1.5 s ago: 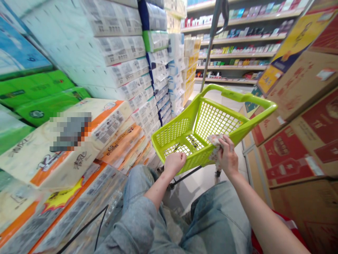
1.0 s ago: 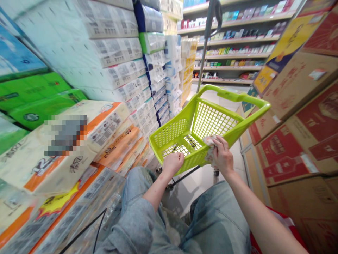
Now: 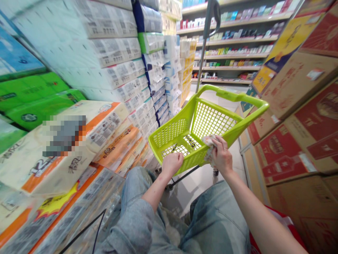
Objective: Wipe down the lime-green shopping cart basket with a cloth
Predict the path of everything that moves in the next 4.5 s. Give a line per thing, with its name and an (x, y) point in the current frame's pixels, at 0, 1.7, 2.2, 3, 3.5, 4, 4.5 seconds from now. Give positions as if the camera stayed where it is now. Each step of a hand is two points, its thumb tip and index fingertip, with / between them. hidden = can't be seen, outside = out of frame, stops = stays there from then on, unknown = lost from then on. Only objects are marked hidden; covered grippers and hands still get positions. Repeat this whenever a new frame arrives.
lime-green shopping cart: (195, 133) (196, 124) (192, 114) (188, 109) (186, 115) (184, 121) (182, 126)
grey-white cleaning cloth: (209, 147) (190, 187) (192, 170) (196, 144) (194, 131) (197, 134) (204, 130)
left hand: (181, 154)/(180, 161) (180, 142)/(178, 150) (186, 129)/(184, 136) (185, 125)/(183, 132) (188, 129)/(188, 136) (185, 135)/(186, 142) (189, 141)/(191, 151)
right hand: (215, 148)/(212, 140) (193, 184)/(194, 182) unknown

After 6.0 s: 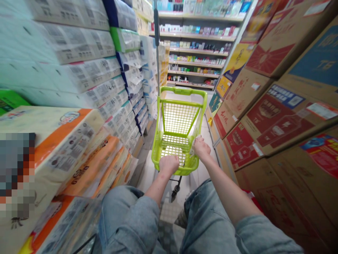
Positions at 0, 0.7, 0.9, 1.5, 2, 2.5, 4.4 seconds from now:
lime-green shopping cart: (178, 135) (179, 136) (179, 134) (176, 135) (176, 137) (177, 140) (172, 136)
grey-white cleaning cloth: (194, 147) (194, 156) (194, 154) (189, 158) (190, 159) (183, 167) (197, 167)
left hand: (176, 156)/(173, 162) (179, 157)/(174, 162) (179, 159)/(174, 162) (178, 160)/(172, 164) (180, 162)/(174, 166) (175, 166)/(169, 169) (172, 163)/(167, 164)
right hand: (197, 140)/(199, 142) (196, 156)/(199, 157) (198, 154)/(198, 154) (194, 157)/(195, 155) (192, 166)/(189, 159) (186, 171)/(182, 166) (202, 169)/(198, 170)

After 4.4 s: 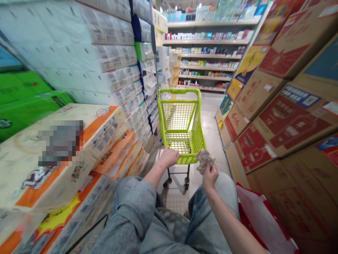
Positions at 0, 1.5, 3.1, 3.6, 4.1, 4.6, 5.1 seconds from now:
grey-white cleaning cloth: (204, 160) (188, 166) (180, 166) (181, 166) (181, 167) (182, 168) (190, 150)
right hand: (208, 161)/(205, 164) (192, 159)/(190, 161) (183, 157)/(181, 160) (183, 161)/(182, 162) unknown

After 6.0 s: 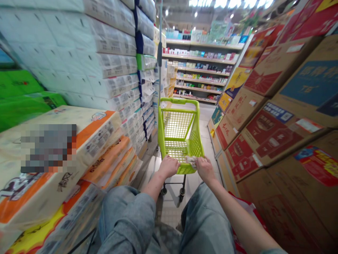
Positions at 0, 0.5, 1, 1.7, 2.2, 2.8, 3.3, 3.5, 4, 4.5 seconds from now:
lime-green shopping cart: (180, 138) (181, 138) (184, 137) (188, 140) (181, 140) (176, 138) (176, 137) (175, 137) (173, 138) (175, 140)
grey-white cleaning cloth: (192, 162) (185, 162) (196, 160) (211, 166) (196, 163) (205, 159) (202, 152) (194, 147) (207, 153) (195, 147)
left hand: (180, 163)/(176, 166) (184, 165)/(180, 164) (186, 166)/(185, 165) (194, 165)/(190, 159) (195, 165)/(189, 159) (186, 153)/(182, 151) (188, 153)/(185, 152) (190, 153)/(187, 151) (181, 150)/(177, 149) (187, 153)/(183, 152)
right hand: (195, 161)/(194, 163) (188, 158)/(187, 162) (199, 155)/(199, 162) (214, 159)/(216, 166) (200, 161)/(198, 165) (206, 158)/(204, 162) (201, 162)/(199, 153) (195, 159)/(193, 149) (211, 164)/(208, 153) (198, 158)/(195, 149)

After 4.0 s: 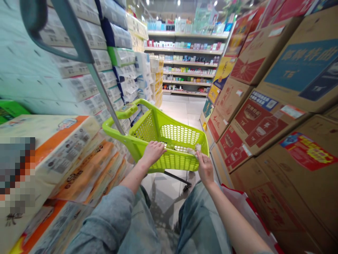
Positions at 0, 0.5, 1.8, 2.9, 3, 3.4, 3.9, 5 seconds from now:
grey-white cleaning cloth: (195, 150) (183, 146) (175, 152) (181, 160) (182, 160) (181, 161) (179, 159) (179, 164)
left hand: (168, 151)/(164, 150) (174, 153)/(171, 153) (169, 150)/(162, 153) (162, 151)/(157, 152) stops
right hand: (201, 161)/(197, 151) (187, 157)/(182, 148) (174, 159)/(173, 155) (185, 161)/(183, 157) (183, 162)/(181, 158) (184, 162)/(182, 157) (179, 162)/(179, 154) (182, 164)/(180, 157)

